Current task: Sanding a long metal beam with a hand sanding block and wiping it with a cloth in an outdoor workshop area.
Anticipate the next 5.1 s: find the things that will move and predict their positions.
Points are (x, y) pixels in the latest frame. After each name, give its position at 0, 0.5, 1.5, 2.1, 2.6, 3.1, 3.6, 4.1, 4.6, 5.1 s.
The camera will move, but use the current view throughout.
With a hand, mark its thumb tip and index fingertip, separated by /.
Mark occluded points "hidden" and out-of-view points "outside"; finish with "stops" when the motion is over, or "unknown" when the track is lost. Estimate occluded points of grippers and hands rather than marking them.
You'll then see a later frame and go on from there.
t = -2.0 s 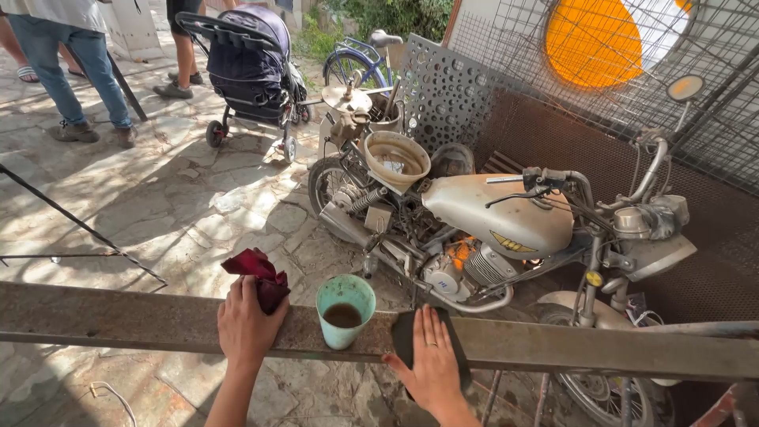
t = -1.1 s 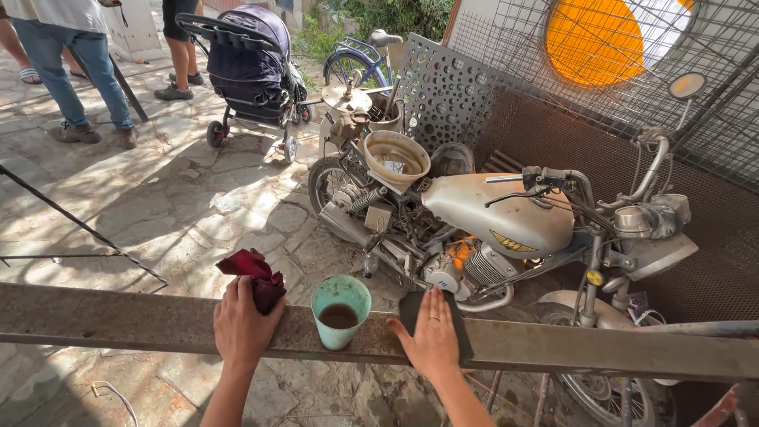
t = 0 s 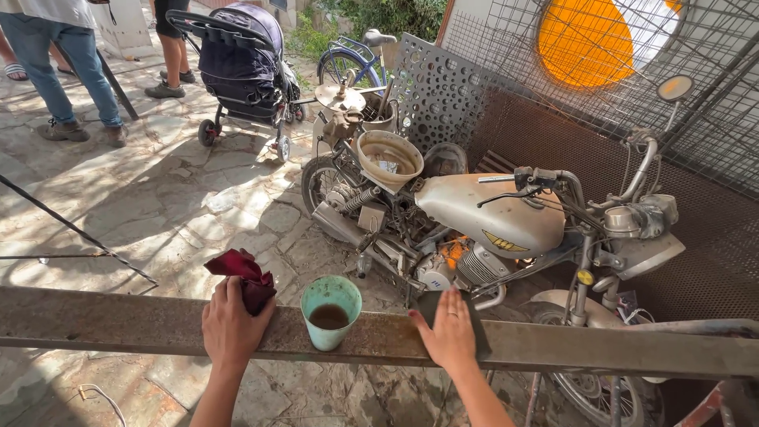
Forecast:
dark sanding pad: (452, 325) (419, 330) (468, 341) (430, 343) (462, 341) (459, 329) (434, 344) (466, 355) (518, 334) (522, 347)
right hand: (412, 310)/(446, 288) (371, 329)/(410, 294) (423, 331)/(462, 302) (381, 347)/(415, 302) (421, 332)/(456, 303) (419, 311)/(460, 292) (385, 350)/(426, 308) (420, 350)/(458, 315) (480, 312)/(517, 298) (482, 323)/(522, 310)

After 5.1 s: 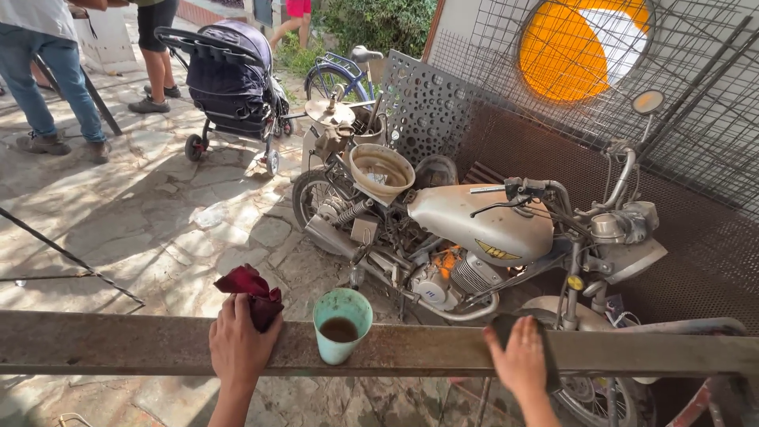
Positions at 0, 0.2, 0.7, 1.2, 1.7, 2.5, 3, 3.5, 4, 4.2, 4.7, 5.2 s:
dark sanding pad: (524, 352) (448, 338) (440, 347) (429, 365) (438, 366) (440, 353) (457, 351) (486, 340) (464, 339) (466, 346) (488, 340) (487, 339)
right hand: (485, 330)/(522, 316) (407, 324)/(441, 302) (397, 331)/(435, 307) (383, 359)/(421, 324) (395, 358)/(429, 324) (394, 368)/(419, 318) (414, 360)/(439, 319) (446, 328)/(473, 303) (422, 330)/(452, 302) (425, 341)/(451, 311) (445, 323)/(472, 301) (443, 322)/(480, 304)

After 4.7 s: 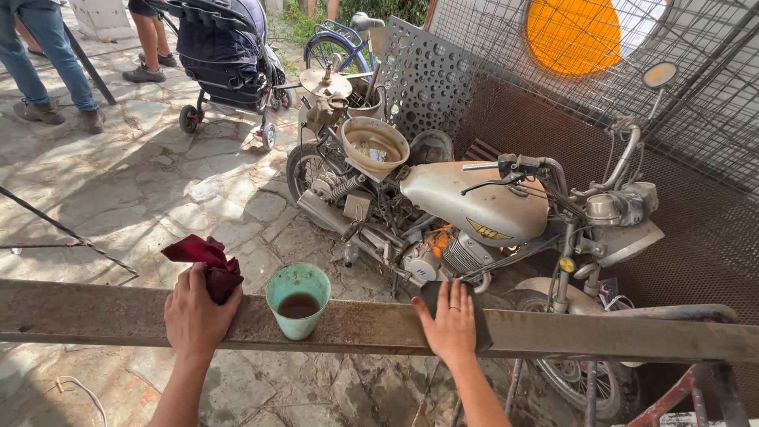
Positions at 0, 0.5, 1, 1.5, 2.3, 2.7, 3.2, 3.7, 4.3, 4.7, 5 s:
dark sanding pad: (459, 319) (459, 317) (461, 317) (430, 338) (521, 324) (582, 327) (617, 323) (596, 336) (462, 330) (449, 328) (476, 321)
dark red cloth: (210, 263) (211, 263) (210, 264) (208, 263) (200, 260) (202, 268) (200, 271) (197, 274) (203, 260) stops
left hand: (239, 287)/(204, 267) (240, 287)/(205, 269) (240, 287)/(203, 271) (239, 288)/(199, 268) (229, 282)/(187, 262) (220, 274)/(202, 266) unknown
right hand: (415, 300)/(448, 279) (415, 299)/(456, 282) (418, 298)/(458, 280) (378, 354)/(415, 304) (470, 316)/(508, 296) (540, 307)/(577, 295) (575, 293)/(616, 299) (553, 314)/(592, 303) (406, 350)/(443, 298) (391, 353)/(428, 299) (424, 323)/(460, 289)

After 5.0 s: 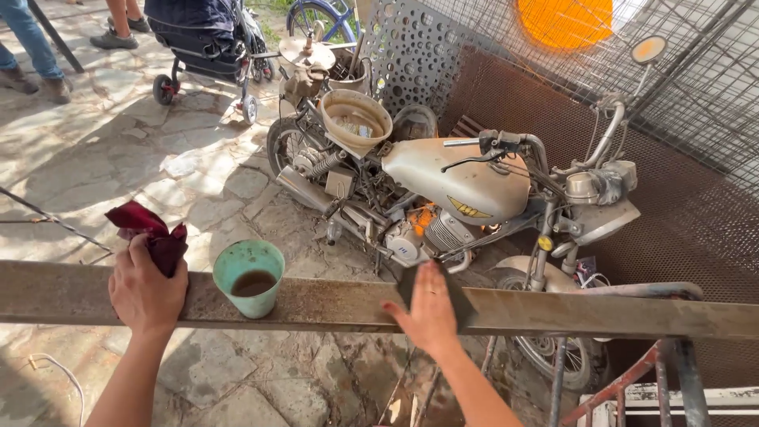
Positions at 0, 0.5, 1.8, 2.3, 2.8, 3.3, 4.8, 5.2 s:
dark sanding pad: (435, 298) (366, 310) (399, 313) (362, 306) (354, 321) (371, 305) (369, 303) (360, 301)
right hand: (381, 300)/(422, 265) (307, 348)/(347, 283) (350, 341)/(382, 286) (315, 302)/(359, 260) (309, 326)/(338, 270) (333, 294)/(364, 259) (322, 301)/(363, 259) (313, 302)/(354, 258)

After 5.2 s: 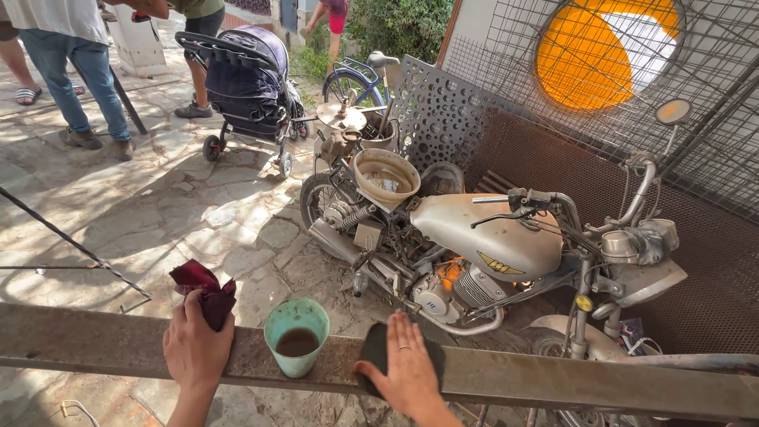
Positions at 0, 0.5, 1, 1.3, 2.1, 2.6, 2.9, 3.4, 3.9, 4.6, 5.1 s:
dark sanding pad: (400, 361) (405, 352) (400, 331) (422, 347) (445, 354) (429, 343) (455, 349) (430, 338) (419, 360) (450, 341) (420, 355)
right hand: (355, 360)/(393, 316) (363, 349)/(392, 309) (360, 322)/(397, 291) (383, 340)/(409, 305) (406, 340)/(439, 311) (387, 329)/(420, 304) (418, 331)/(449, 307) (394, 321)/(424, 300) (378, 357)/(405, 315) (416, 321)/(445, 297) (379, 354)/(404, 314)

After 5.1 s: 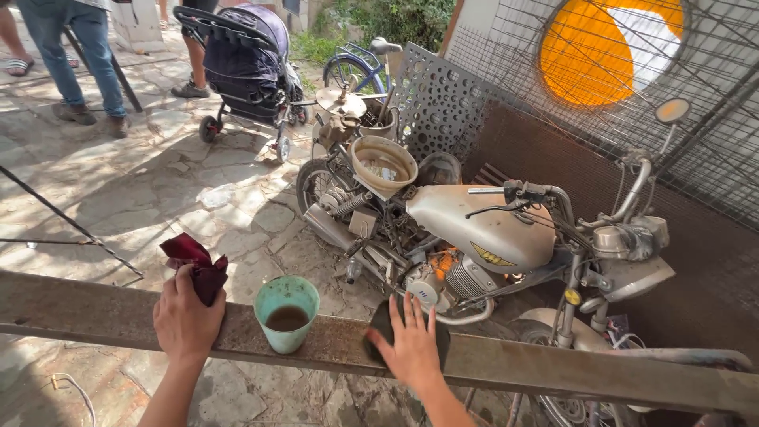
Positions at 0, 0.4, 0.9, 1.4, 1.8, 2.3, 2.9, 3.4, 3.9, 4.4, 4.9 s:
dark sanding pad: (407, 334) (395, 332) (401, 341) (437, 332) (459, 335) (438, 324) (446, 347) (464, 333) (437, 340) (445, 350) (465, 335)
right hand: (367, 331)/(393, 295) (353, 330)/(381, 291) (362, 338)/(386, 299) (403, 320)/(430, 292) (423, 319)/(451, 295) (407, 308)/(435, 287) (408, 348)/(439, 311) (428, 315)/(465, 294) (398, 325)/(425, 294) (404, 350)/(430, 312) (427, 323)/(466, 303)

